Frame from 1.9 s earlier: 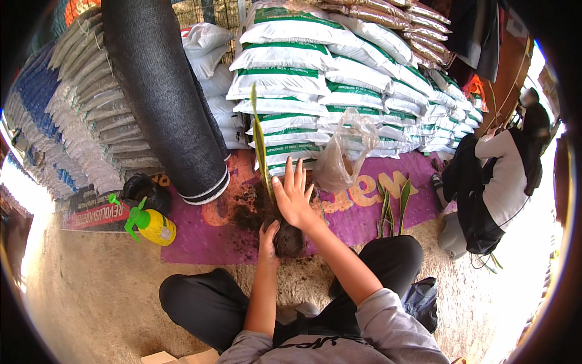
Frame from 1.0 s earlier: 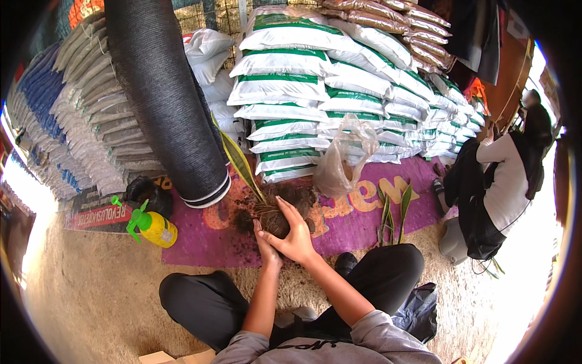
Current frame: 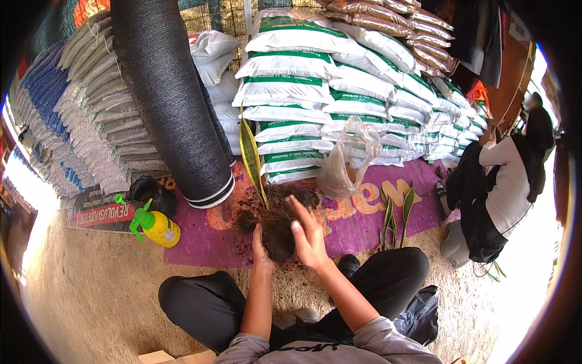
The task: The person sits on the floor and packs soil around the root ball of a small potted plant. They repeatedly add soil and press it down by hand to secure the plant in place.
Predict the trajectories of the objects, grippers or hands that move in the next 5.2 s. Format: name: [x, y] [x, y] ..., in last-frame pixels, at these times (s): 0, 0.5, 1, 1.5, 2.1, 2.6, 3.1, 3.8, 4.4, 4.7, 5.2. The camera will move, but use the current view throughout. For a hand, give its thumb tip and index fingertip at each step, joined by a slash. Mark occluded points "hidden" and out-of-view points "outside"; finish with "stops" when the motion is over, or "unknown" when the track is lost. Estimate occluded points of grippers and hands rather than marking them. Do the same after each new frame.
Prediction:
snake plant with soil root ball: [277, 233] [279, 231] [285, 225] [283, 225] [280, 221] [294, 210] [276, 223] [280, 221] [285, 217] [280, 228] [284, 221]
left hand: [254, 222]/[273, 213] [268, 220]/[273, 212] [269, 219]/[280, 210] [271, 218]/[277, 211] [259, 217]/[278, 207] [256, 212]/[269, 201] [257, 219]/[276, 211] [264, 214]/[280, 209] [250, 212]/[265, 202] [263, 217]/[277, 212] [259, 216]/[271, 207]
right hand: [292, 223]/[292, 199] [278, 234]/[282, 207] [285, 225]/[296, 201] [280, 228]/[288, 203] [275, 229]/[293, 198] [285, 218]/[299, 193] [275, 236]/[275, 215] [276, 229]/[287, 203] [276, 225]/[293, 194] [272, 232]/[289, 204] [275, 230]/[294, 202]

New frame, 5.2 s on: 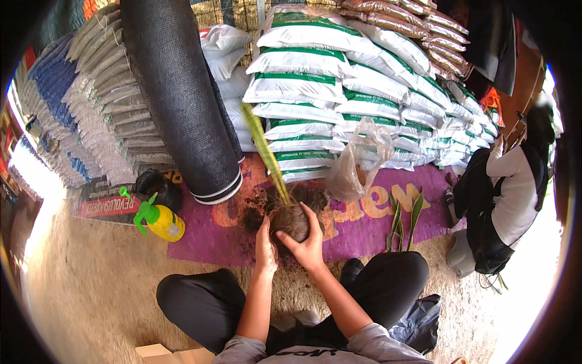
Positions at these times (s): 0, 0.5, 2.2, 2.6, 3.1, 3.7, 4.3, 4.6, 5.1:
snake plant with soil root ball: [289, 223] [283, 233] [279, 227] [298, 218] [285, 229] [285, 223] [284, 214] [267, 227] [285, 217]
left hand: [264, 217]/[277, 208] [268, 221]/[283, 217] [261, 218]/[280, 212] [262, 217]/[275, 205] [268, 220]/[286, 216] [265, 213]/[286, 205] [255, 213]/[265, 203] [246, 215]/[267, 205] [255, 212]/[267, 204]
right hand: [280, 232]/[301, 204] [278, 242]/[289, 213] [268, 244]/[280, 208] [287, 228]/[306, 198] [277, 239]/[288, 206] [277, 233]/[297, 198] [277, 226]/[294, 194] [257, 244]/[277, 201] [274, 229]/[295, 198]

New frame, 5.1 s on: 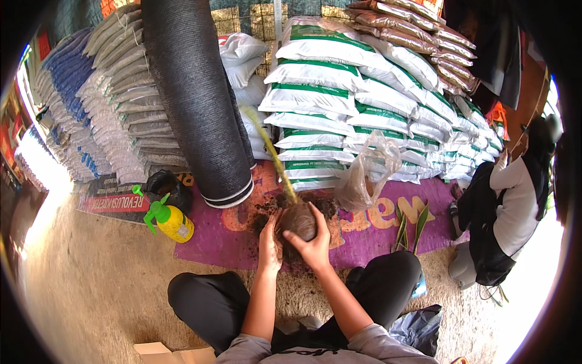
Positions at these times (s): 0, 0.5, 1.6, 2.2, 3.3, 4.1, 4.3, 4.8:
snake plant with soil root ball: [297, 222] [287, 232] [284, 228] [285, 226] [299, 222] [296, 230] [293, 226] [303, 224]
left hand: [268, 217]/[280, 209] [270, 222]/[288, 217] [267, 223]/[285, 216] [251, 221]/[270, 212] [261, 220]/[278, 213] [279, 224]/[289, 221] [278, 223]/[286, 217] [292, 212]/[299, 207]
right hand: [287, 233]/[308, 205] [283, 245]/[296, 212] [278, 239]/[290, 211] [277, 237]/[293, 209] [292, 228]/[303, 204] [291, 233]/[297, 214] [289, 233]/[304, 207] [286, 240]/[311, 205]

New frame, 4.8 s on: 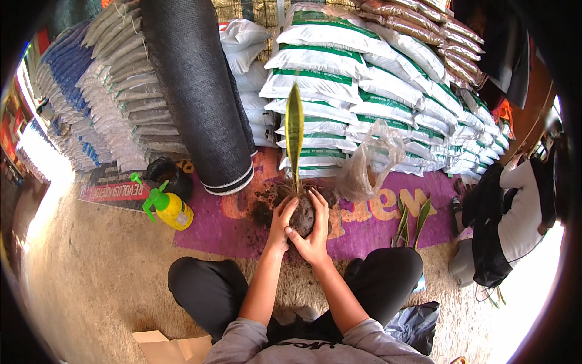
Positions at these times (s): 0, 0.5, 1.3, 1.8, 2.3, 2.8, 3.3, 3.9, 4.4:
snake plant with soil root ball: [301, 213] [293, 219] [295, 213] [278, 226] [282, 220] [286, 218] [283, 226] [293, 216] [286, 226]
left hand: [290, 200]/[299, 195] [272, 202]/[296, 198] [261, 207]/[282, 198] [263, 211]/[279, 206] [260, 206]/[277, 200] [260, 206]/[279, 201] [265, 211]/[284, 206] [263, 207]/[278, 199] [271, 210]/[285, 206]
right hand: [283, 229]/[310, 194] [276, 237]/[294, 201] [288, 223]/[308, 190] [272, 232]/[276, 208] [276, 233]/[293, 201] [281, 229]/[296, 201] [282, 236]/[286, 210] [288, 226]/[305, 197] [278, 233]/[290, 203]

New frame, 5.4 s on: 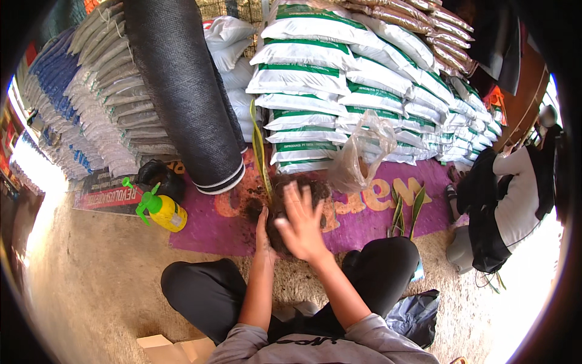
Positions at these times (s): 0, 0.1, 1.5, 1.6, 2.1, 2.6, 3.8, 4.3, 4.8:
snake plant with soil root ball: [276, 224] [279, 222] [273, 217] [273, 216] [279, 221] [285, 218] [284, 216] [284, 213] [277, 224]
right hand: [283, 218]/[298, 185] [277, 220]/[297, 185] [267, 232]/[288, 193] [270, 226]/[290, 186] [274, 234]/[290, 199] [285, 230]/[306, 203] [278, 222]/[300, 194] [280, 223]/[302, 191] [272, 235]/[277, 208]

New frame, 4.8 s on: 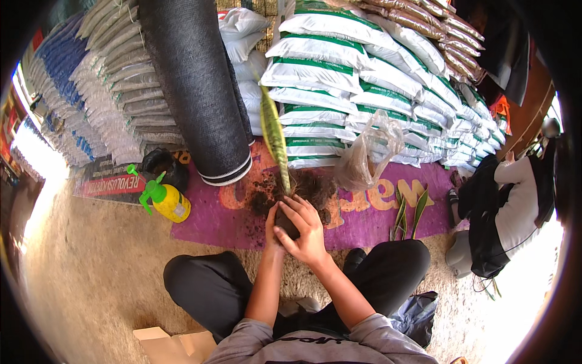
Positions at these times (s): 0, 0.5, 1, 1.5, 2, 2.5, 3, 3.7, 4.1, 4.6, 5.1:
snake plant with soil root ball: [286, 217] [299, 206] [287, 212] [292, 216] [291, 216] [284, 217] [282, 219] [302, 204] [285, 210] [292, 210] [305, 201]
left hand: [270, 205]/[288, 200] [261, 200]/[278, 193] [272, 203]/[289, 194] [275, 200]/[292, 195] [272, 201]/[289, 196] [264, 202]/[286, 194] [262, 202]/[282, 198] [263, 202]/[287, 193] [263, 205]/[287, 195] [267, 204]/[288, 194] [265, 202]/[281, 191]
right hand: [282, 228]/[289, 201] [296, 211]/[312, 189] [281, 222]/[291, 194] [286, 221]/[305, 191] [290, 218]/[306, 190] [304, 224]/[327, 185] [320, 209]/[332, 178] [294, 215]/[315, 185] [281, 223]/[298, 189] [283, 225]/[312, 188] [296, 214]/[316, 185]

